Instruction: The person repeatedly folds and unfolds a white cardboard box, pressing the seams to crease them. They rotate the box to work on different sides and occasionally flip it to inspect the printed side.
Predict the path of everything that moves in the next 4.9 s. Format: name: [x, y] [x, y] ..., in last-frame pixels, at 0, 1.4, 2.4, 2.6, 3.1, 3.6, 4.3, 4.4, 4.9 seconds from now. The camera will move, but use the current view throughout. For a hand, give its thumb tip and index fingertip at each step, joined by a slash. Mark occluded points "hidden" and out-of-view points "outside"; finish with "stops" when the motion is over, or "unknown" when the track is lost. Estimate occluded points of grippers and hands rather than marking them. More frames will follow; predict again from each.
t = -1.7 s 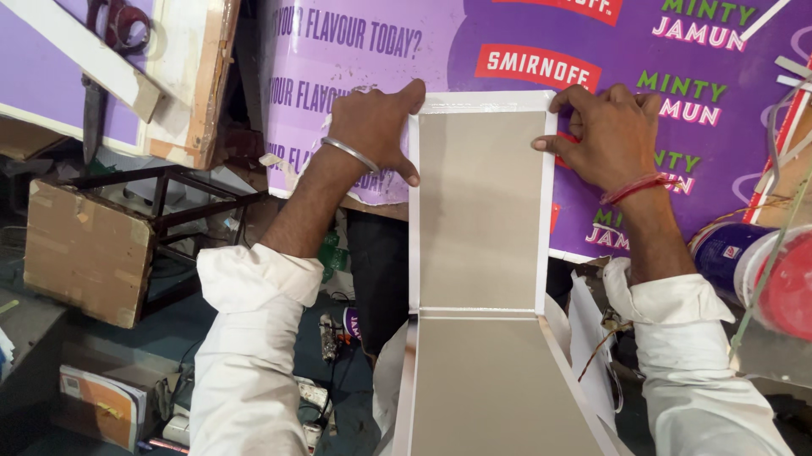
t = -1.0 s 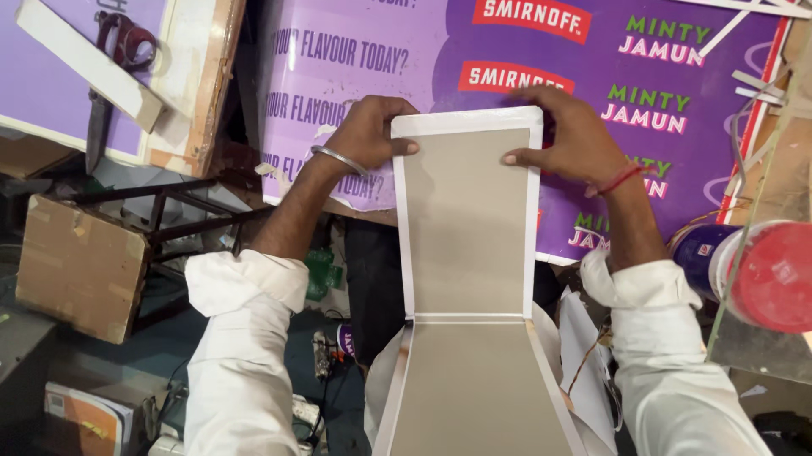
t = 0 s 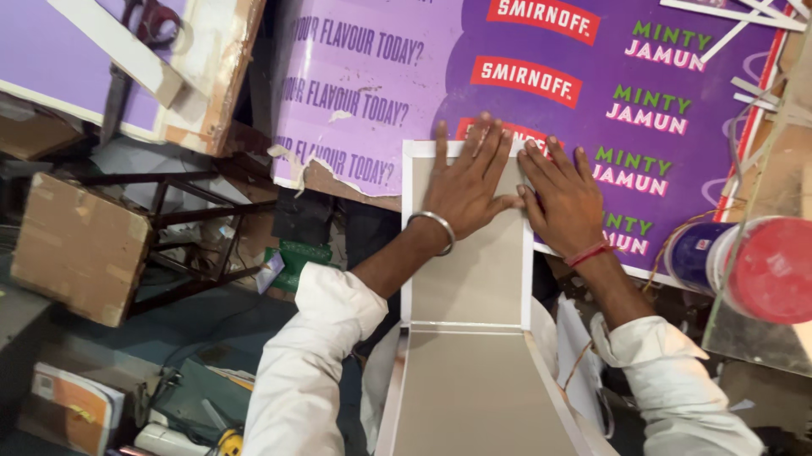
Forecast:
grey two-panel cardboard cover with white edges: [466, 328] [421, 241] [476, 79] [491, 153] [475, 330] [477, 325] [474, 321] [476, 322] [478, 314]
left hand: [520, 198]/[499, 129] [314, 329]/[337, 306] [450, 262]/[478, 250] [439, 335]/[451, 325] [426, 249]/[423, 227] [443, 207]/[434, 133] [450, 203]/[436, 126] [449, 202]/[436, 126] [447, 195]/[430, 135]
right hand: [520, 191]/[521, 156] [635, 160]/[625, 161] [588, 253]/[540, 249] [657, 237]/[602, 220] [503, 218]/[508, 211] [507, 219]/[516, 185] [537, 182]/[567, 151] stops

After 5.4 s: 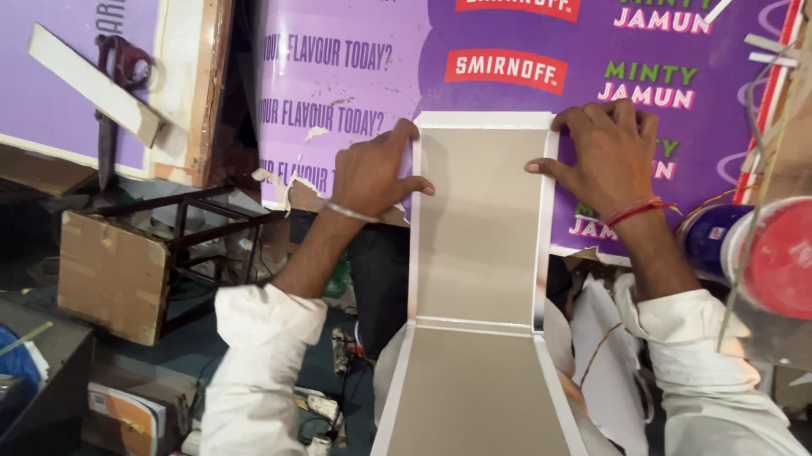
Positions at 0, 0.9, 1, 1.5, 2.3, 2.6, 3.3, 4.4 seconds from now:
grey two-panel cardboard cover with white edges: [475, 326] [475, 331] [474, 333] [472, 319] [473, 353] [471, 348] [473, 347] outside
left hand: [436, 185]/[410, 131] [434, 188]/[408, 129] [434, 190]/[406, 130] [431, 164]/[421, 139] [446, 215]/[416, 166] [518, 201]/[497, 139] [418, 252]/[397, 235] [423, 180]/[446, 128]
right hand: [526, 166]/[561, 126] [528, 169]/[559, 135] [528, 170]/[560, 137] [515, 168]/[541, 115] [516, 211]/[533, 162] [518, 208]/[534, 160] [519, 209]/[540, 172] [499, 236]/[500, 221]

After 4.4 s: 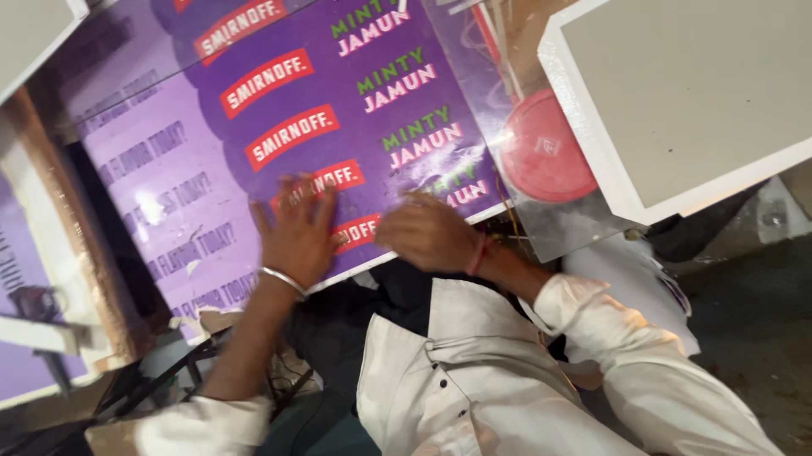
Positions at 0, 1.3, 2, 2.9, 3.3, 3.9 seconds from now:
grey two-panel cardboard cover with white edges: [710, 95] [729, 100] [475, 226] [324, 223] [330, 228] [335, 234]
left hand: [327, 241]/[317, 192] [375, 245]/[353, 210] [268, 317]/[214, 267] [208, 246]/[148, 229] [346, 204]/[306, 155] [359, 201]/[318, 165]
right hand: [388, 252]/[382, 240] [576, 290]/[576, 267] [484, 174]/[444, 43] [378, 157]/[351, 125] [378, 158]/[357, 132] [375, 168]/[370, 134]

